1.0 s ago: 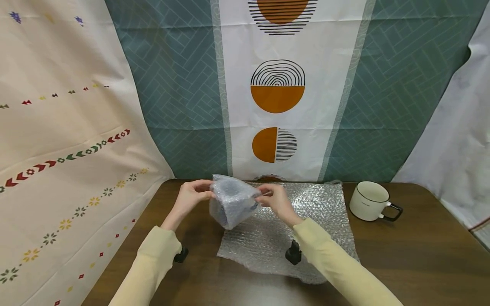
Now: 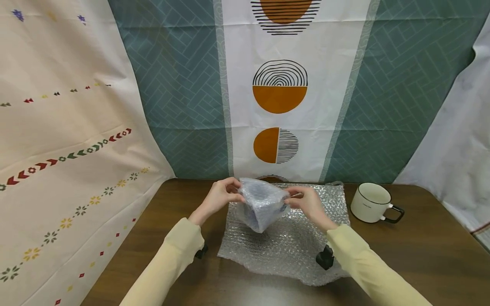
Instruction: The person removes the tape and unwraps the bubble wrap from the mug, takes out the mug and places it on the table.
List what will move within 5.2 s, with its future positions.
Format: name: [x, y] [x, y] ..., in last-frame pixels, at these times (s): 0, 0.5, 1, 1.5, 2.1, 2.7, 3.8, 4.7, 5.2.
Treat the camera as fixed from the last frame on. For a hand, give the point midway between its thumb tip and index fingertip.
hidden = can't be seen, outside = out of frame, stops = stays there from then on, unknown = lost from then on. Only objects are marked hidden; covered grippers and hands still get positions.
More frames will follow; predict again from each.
dark blue mug: [261, 205] [272, 206] [281, 209] [282, 212] stops
folded bubble wrap sheet: [262, 205] [274, 206] [282, 210] [283, 213] stops
left hand: [242, 195] [253, 197] [262, 200] [264, 204] [265, 206] [265, 207] [265, 207] [261, 205] [260, 212]
right hand: [283, 197] [295, 198] [303, 201] [304, 204] [305, 206] [304, 204] [295, 199] [291, 204] [291, 203]

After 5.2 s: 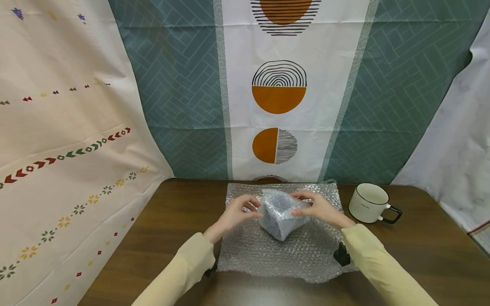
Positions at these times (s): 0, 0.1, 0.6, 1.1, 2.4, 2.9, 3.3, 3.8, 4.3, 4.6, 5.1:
left hand: [259, 212] [260, 215] [265, 222] [267, 222] [270, 222] [269, 218] [267, 215] [261, 205] [260, 201] [265, 202] [267, 203]

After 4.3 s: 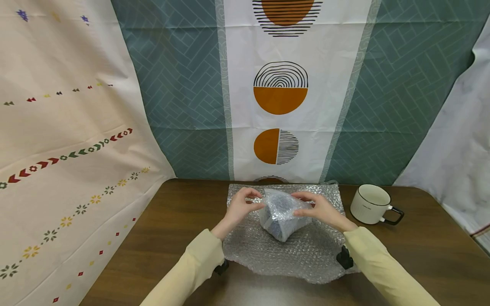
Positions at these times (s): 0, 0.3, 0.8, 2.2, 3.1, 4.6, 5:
left hand: [261, 202] [266, 202] [268, 203] [269, 206] stops
right hand: [291, 204] [291, 204] [291, 204] [291, 207] [302, 193] [319, 189] [324, 191]

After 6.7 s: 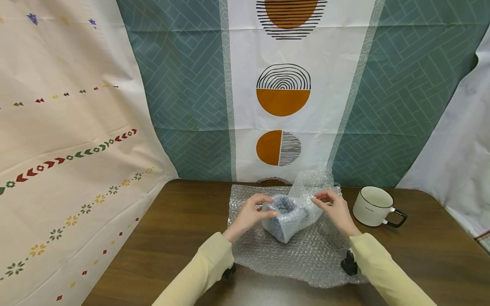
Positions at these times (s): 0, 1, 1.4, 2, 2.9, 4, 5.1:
left hand: [274, 207] [272, 208] [274, 208] [272, 204] [256, 190] [237, 190] [244, 189]
right hand: [312, 199] [301, 209] stops

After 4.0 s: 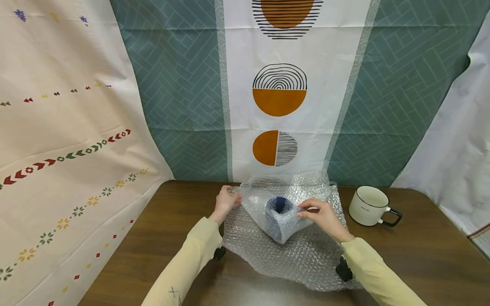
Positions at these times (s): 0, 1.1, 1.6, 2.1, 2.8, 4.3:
left hand: [233, 191] [241, 189] [249, 189] [262, 193] [269, 201] [269, 203]
right hand: [296, 212] [296, 212] [296, 213] [296, 213] [296, 212] [285, 200]

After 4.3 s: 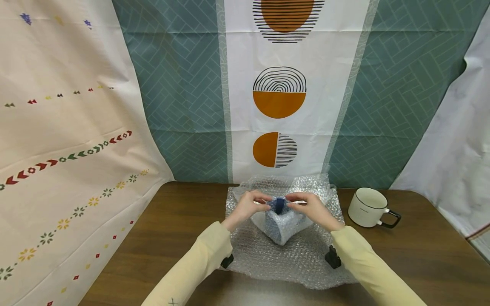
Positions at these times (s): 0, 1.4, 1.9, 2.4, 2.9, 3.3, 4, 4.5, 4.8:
folded bubble wrap sheet: [285, 216] [287, 217] [289, 220] [290, 221] [292, 224] stops
right hand: [285, 201] [301, 205] [312, 215] [319, 221] [331, 235] [338, 247] [339, 259] [335, 239] [328, 219]

